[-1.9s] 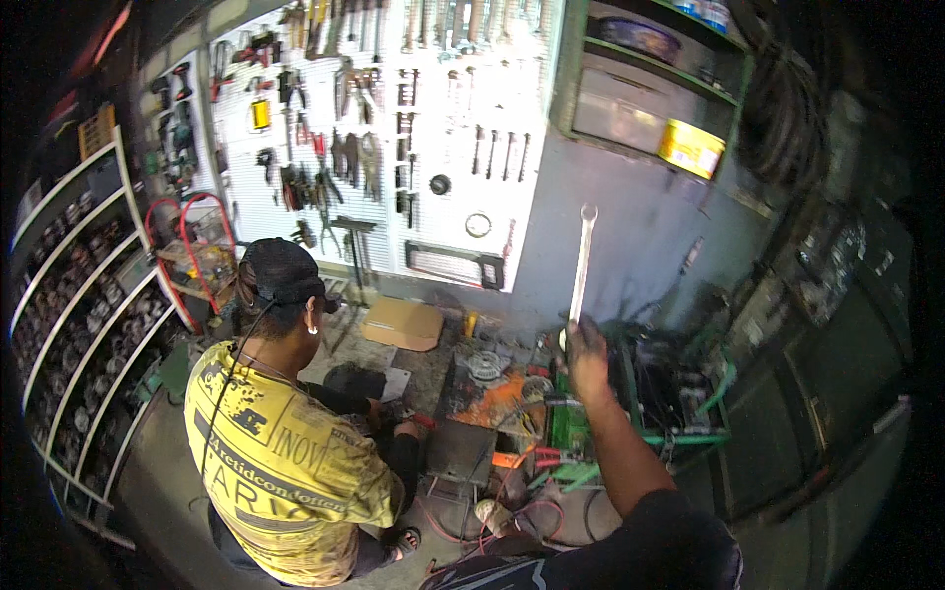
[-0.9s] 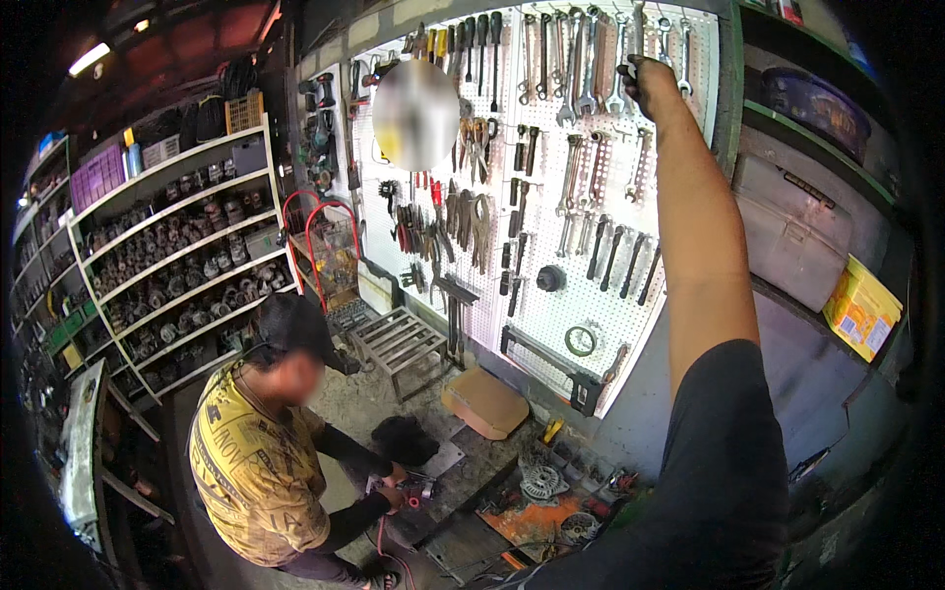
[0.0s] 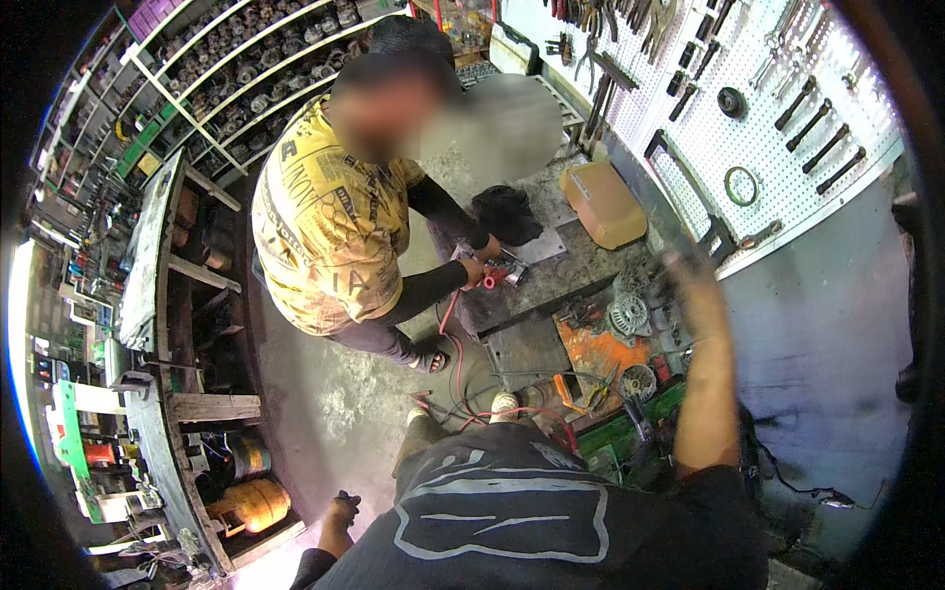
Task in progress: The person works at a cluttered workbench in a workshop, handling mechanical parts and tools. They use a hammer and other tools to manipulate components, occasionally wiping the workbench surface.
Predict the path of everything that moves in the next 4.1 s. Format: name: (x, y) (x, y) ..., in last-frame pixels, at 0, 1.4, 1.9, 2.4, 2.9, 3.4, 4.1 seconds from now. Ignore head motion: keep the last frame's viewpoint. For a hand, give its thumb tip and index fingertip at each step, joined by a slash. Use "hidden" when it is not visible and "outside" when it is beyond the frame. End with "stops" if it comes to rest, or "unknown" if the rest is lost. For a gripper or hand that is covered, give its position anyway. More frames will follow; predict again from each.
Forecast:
dirty grey rag: hidden (164, 180) (164, 180) (164, 180) (164, 180) (178, 180) (172, 282)
small metal piece: (349, 500) (358, 515) (298, 483) (227, 374) hidden hidden (221, 311)
left hand: (361, 499)/(356, 502) (361, 520)/(362, 521) (298, 477)/(297, 479) (227, 377)/(232, 377) (224, 359)/(227, 362) (236, 320)/(243, 329) (219, 307)/(224, 309)
right hand: (665, 256)/(670, 238) (296, 394)/(296, 375) (235, 328)/(237, 317) (211, 267)/(215, 258) (176, 208)/(183, 195) (176, 190)/(178, 178) (174, 273)/(172, 284)

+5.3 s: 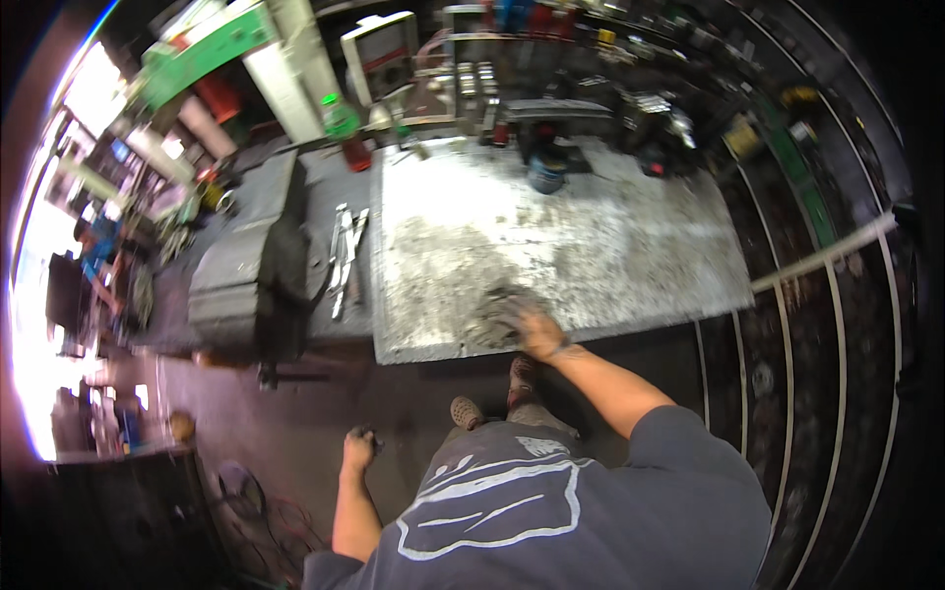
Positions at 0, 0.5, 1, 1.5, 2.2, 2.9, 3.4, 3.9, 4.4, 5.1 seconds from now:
dirty grey rag: (499, 317) (522, 314) (666, 259) (679, 258) (675, 268) hidden hidden hidden (559, 292) (559, 292)
small metal piece: (372, 440) hidden hidden hidden hidden (459, 517) (620, 488) (658, 488) (627, 571) (520, 542)
left hand: (370, 434)/(374, 433) (376, 470)/(374, 468) (430, 424)/(431, 421) (456, 414)/(455, 412) (486, 516)/(477, 511) (471, 517)/(470, 515) (629, 486)/(629, 487) (660, 486)/(667, 483) (622, 576)/(620, 577) (530, 535)/(523, 535)
right hand: (521, 327)/(504, 311) (533, 336)/(517, 312) (662, 281)/(663, 265) (678, 270)/(673, 260) (677, 277)/(674, 263) (518, 295)/(503, 273) (445, 414)/(421, 425) (534, 441)/(518, 456) (562, 547)/(541, 544) (525, 511)/(519, 510)

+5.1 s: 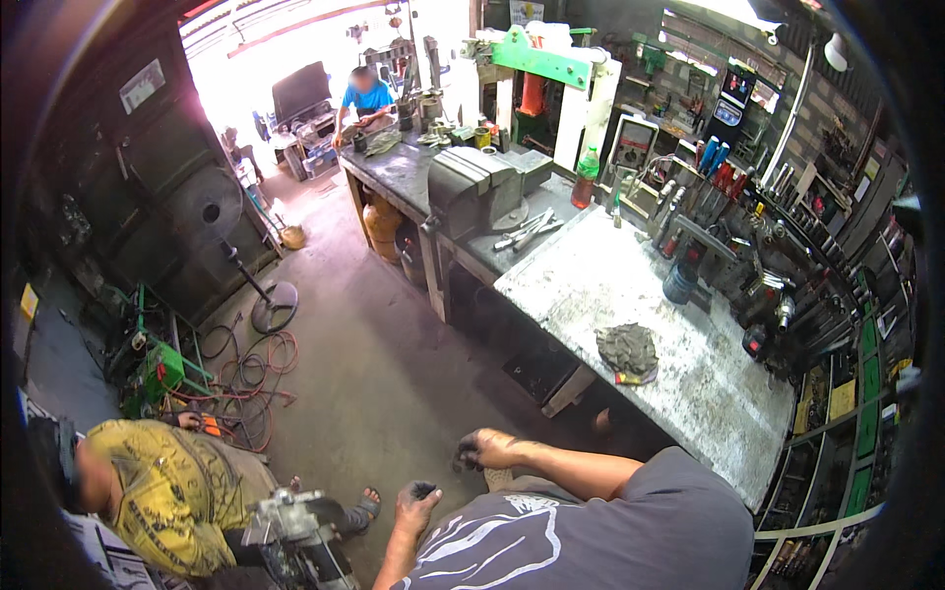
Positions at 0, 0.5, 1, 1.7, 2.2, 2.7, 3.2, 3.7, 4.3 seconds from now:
dirty grey rag: (628, 351) (628, 351) (628, 351) (628, 351) (628, 351) (628, 351) (628, 351) (630, 342) (504, 306)
small metal piece: (422, 490) (412, 246) (407, 121) (471, 96) hidden hidden hidden hidden hidden
bunch of silver wrenches: (527, 232) (527, 232) (527, 232) (527, 232) (527, 232) (527, 232) (546, 232) (550, 212) (520, 220)
left hand: (435, 492)/(429, 490) (371, 461)/(373, 465) (341, 396)/(343, 408) (311, 331)/(307, 340) (336, 326)/(334, 326) (530, 244)/(521, 225) (535, 242)/(530, 235) (539, 244)/(530, 221) (486, 434)/(474, 432)
right hand: (463, 458)/(458, 457) (412, 237)/(408, 239) (406, 122)/(407, 126) (463, 97)/(473, 89) (547, 217)/(560, 221) (532, 319)/(541, 323) (598, 355)/(602, 359) (608, 326)/(612, 326) (500, 314)/(491, 308)

